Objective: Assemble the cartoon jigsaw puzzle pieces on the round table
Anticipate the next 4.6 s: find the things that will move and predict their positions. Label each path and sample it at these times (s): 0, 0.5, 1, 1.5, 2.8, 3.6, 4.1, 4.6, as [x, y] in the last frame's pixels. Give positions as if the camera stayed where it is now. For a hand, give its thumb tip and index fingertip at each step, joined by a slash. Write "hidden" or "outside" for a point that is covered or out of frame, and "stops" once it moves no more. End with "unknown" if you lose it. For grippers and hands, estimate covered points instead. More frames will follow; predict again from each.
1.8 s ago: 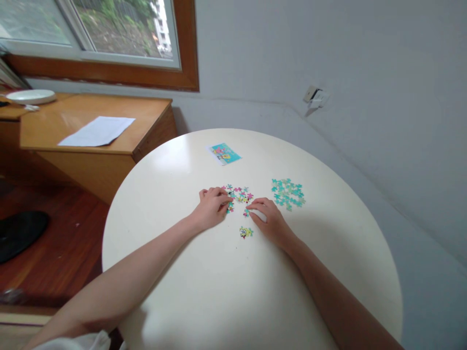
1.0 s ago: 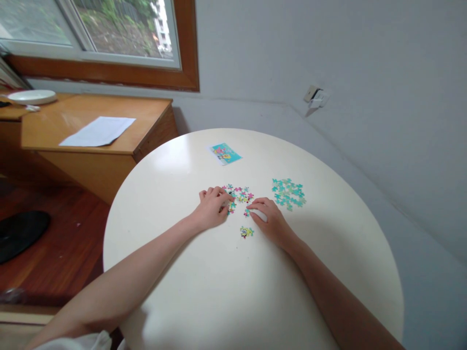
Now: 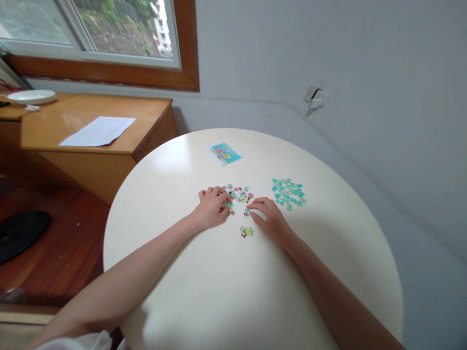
green and teal puzzle piece: hidden hidden hidden hidden [232, 205] [239, 222] [239, 230] [240, 230]
left hand: [227, 208]/[231, 204] [229, 208]/[229, 204] [230, 208]/[230, 204] [230, 208]/[231, 205] [231, 204]/[233, 206] [235, 222]/[236, 223] [237, 229]/[237, 232] [235, 227]/[244, 232]

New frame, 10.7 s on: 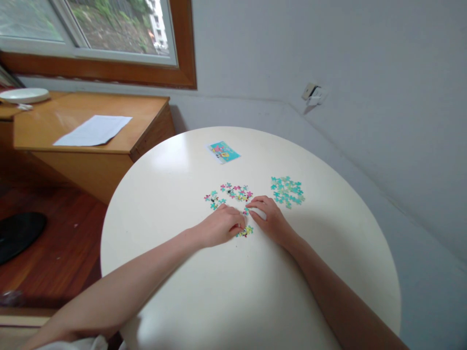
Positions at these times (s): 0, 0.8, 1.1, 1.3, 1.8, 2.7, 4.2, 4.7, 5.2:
left hand: [239, 228]/[240, 234] [239, 228]/[240, 234] [239, 228]/[240, 234] [239, 228]/[240, 234] [240, 228]/[241, 234] [245, 228]/[243, 228] [244, 237]/[243, 232] [239, 218]/[240, 222] [233, 205]/[233, 211]

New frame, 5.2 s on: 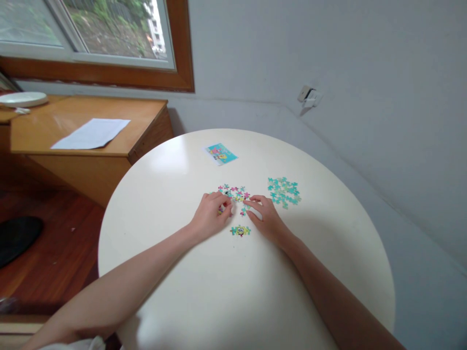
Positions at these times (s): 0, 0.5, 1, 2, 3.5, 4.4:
yellow and black puzzle piece: [243, 200] [243, 200] [244, 202] [245, 203] [249, 210] [250, 210]
left hand: [230, 205]/[230, 211] [225, 204]/[230, 206] [218, 198]/[223, 202] [214, 198]/[223, 197] [202, 203]/[208, 204] [209, 207]/[215, 207]
right hand: [249, 210]/[241, 202] [249, 211]/[242, 205] [249, 210]/[241, 199] [249, 207]/[242, 201] [251, 213]/[249, 209] [252, 214]/[250, 210]

